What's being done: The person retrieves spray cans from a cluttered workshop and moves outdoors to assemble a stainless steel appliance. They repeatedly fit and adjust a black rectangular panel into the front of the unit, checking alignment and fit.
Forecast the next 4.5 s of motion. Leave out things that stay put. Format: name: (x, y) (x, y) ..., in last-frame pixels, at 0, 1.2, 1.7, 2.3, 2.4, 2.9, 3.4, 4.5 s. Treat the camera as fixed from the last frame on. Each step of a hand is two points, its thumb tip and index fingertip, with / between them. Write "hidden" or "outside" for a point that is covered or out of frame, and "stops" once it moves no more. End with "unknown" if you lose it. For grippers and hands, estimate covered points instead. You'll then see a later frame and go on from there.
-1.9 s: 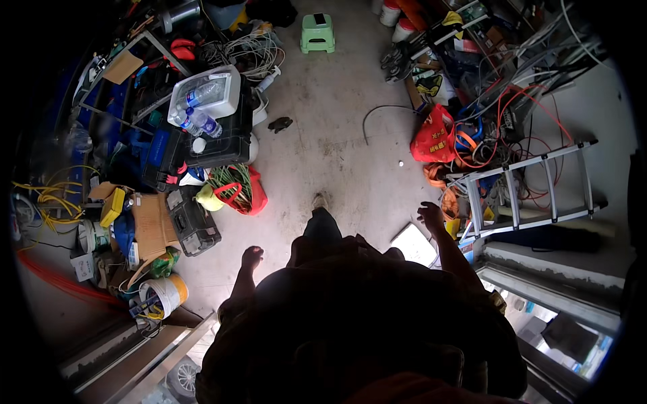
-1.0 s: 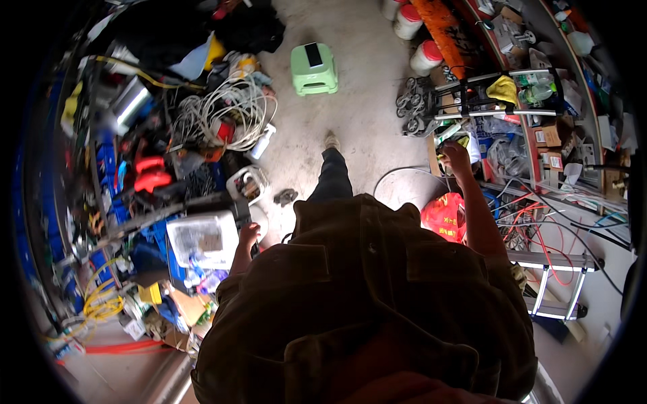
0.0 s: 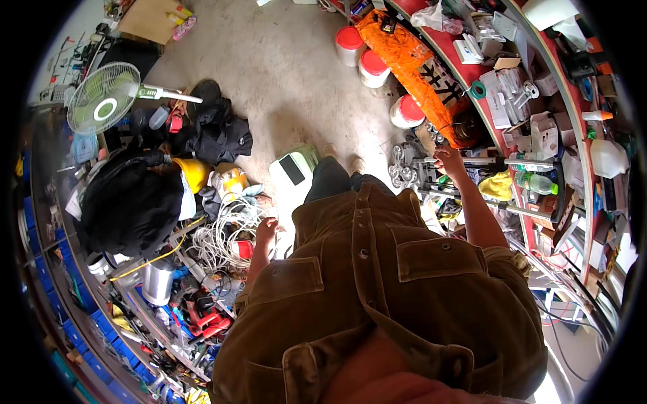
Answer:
white plastic tub with red lid: (407, 111) (407, 111) (407, 111) (398, 114) (389, 120) stops
white plastic tub with red lid: (374, 68) (374, 68) (374, 68) (374, 68) (374, 68) (373, 71) (327, 38) (332, 43)
left hand: (276, 221)/(275, 218) (347, 66)/(351, 66) (402, 89)/(401, 89) (394, 99)/(395, 102) (378, 103)/(379, 106) (375, 79)/(384, 73) (346, 48)/(352, 43) (398, 43)/(400, 38)
right hand: (436, 153)/(434, 151) (376, 120)/(377, 120) (349, 163)/(352, 164) (374, 164)/(379, 167) (384, 152)/(391, 154) (370, 144)/(376, 143) (369, 139)/(374, 137) (349, 149)/(354, 148)

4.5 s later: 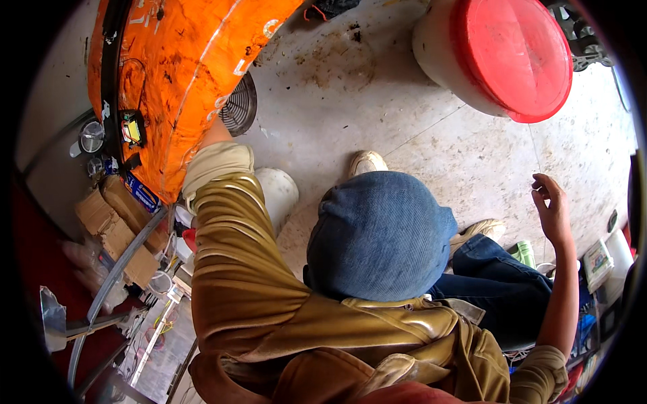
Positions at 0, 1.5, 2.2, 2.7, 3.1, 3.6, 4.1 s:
stained brown cardboard box: hidden hidden (247, 70) (295, 100) (302, 110) (300, 142) (310, 153)
left hand: (201, 55)/(189, 56) (176, 70)/(176, 68) (209, 82)/(205, 78) (369, 132)/(360, 146) (421, 118)/(418, 89) (295, 182)/(284, 177) (285, 119)/(266, 100)
right hand: (537, 194)/(536, 177) (532, 175)/(528, 157) (523, 184)/(519, 167) (514, 192)/(506, 173) (393, 130)/(374, 80) (397, 71)/(374, 64) (398, 65)/(361, 48)

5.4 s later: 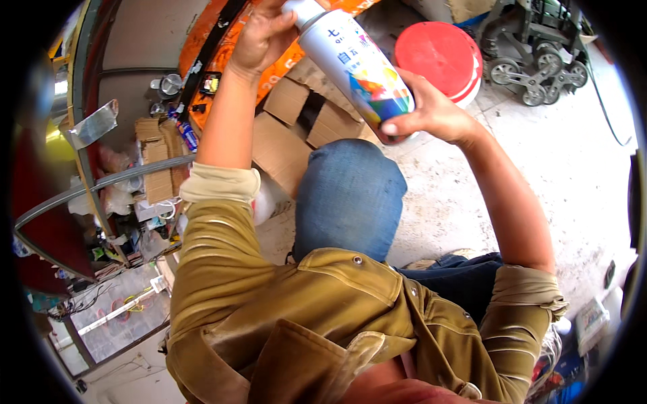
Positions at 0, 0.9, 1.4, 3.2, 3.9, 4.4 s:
stained brown cardboard box: (308, 116) (308, 116) (308, 116) (320, 110) (300, 87) (242, 93)
spray paint can with colorful label: (352, 66) (416, 70) (427, 50) (508, 43) (513, 34) (597, 196)
white spray paint can: hidden hidden hidden (349, 67) (325, 94) (314, 126)
left hand: (293, 13)/outside (310, 26)/(328, 15) (330, 88)/(327, 85) (343, 67)/(332, 46) (322, 86)/(309, 76) (286, 142)/(269, 118)
right hand: (382, 130)/(372, 75) (426, 120)/(414, 79) (439, 89)/(423, 55) (527, 58)/(491, 26) (529, 54)/(496, 25) (593, 271)/(570, 209)

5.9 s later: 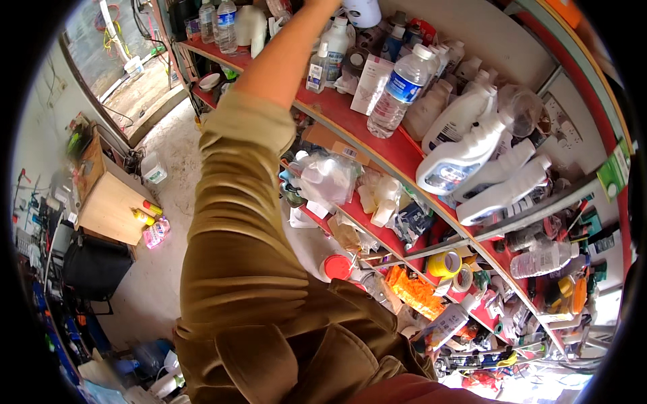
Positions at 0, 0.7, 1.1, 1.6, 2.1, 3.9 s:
spray paint can with colorful label: (445, 325) (436, 326) (433, 333) outside outside hidden
white spray paint can: (361, 10) (377, 26) hidden hidden hidden hidden
left hand: outside (393, 9)/outside (378, 3)/outside (470, 240)/(464, 233) (484, 381)/(491, 381) outside
right hand: (425, 328)/(424, 319) (423, 320)/(419, 318) (422, 338)/(417, 333) outside/(444, 403) outside unknown

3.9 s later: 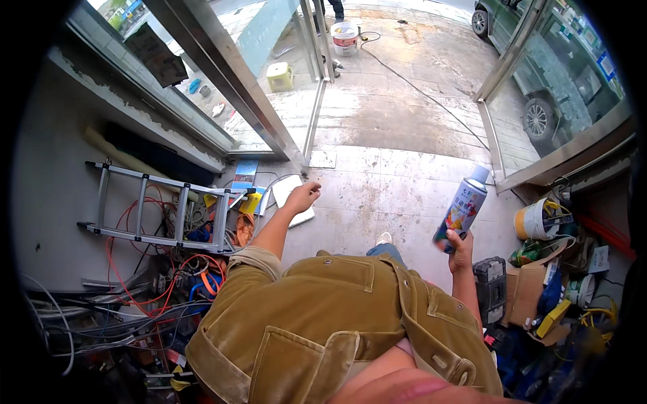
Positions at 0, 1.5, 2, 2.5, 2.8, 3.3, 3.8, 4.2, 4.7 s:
spray paint can with colorful label: (461, 210) outside outside outside outside outside outside outside hidden
left hand: (319, 194)/(318, 188) (339, 90)/(338, 94) (353, 44)/(350, 46) (327, 26)/(321, 26) (287, 17)/(279, 19) (305, 34)/(299, 38) (288, 35)/(285, 38) (266, 43)/(264, 45) (258, 40)/(257, 42)
right hand: (450, 232)/(451, 220) (417, 8)/(416, 11) outside outside outside outside outside outside (310, 2)/(313, 4)

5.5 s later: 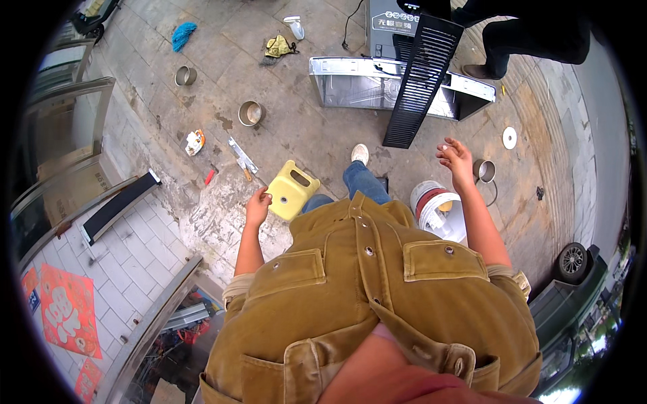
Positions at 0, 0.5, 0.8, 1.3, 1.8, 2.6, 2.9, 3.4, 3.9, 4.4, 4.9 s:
left hand: (269, 197)/(266, 189) (260, 215)/(257, 209) (254, 197)/(252, 194) (244, 111)/(245, 105) (236, 121)/(237, 119) (238, 118)/(239, 116) (240, 110)/(241, 108) (254, 104)/(254, 102) (259, 106)/(259, 104) (257, 112)/(257, 109) (254, 120)/(254, 117)
right hand: (445, 148)/(446, 140) (421, 126)/(420, 119) (425, 118)/(425, 112) (407, 111)/(409, 105) (397, 102)/(400, 98) (395, 108)/(398, 103) (408, 104)/(409, 100) (435, 92)/(434, 88) (437, 89)/(436, 85) (431, 90)/(430, 86) (425, 95)/(423, 90)

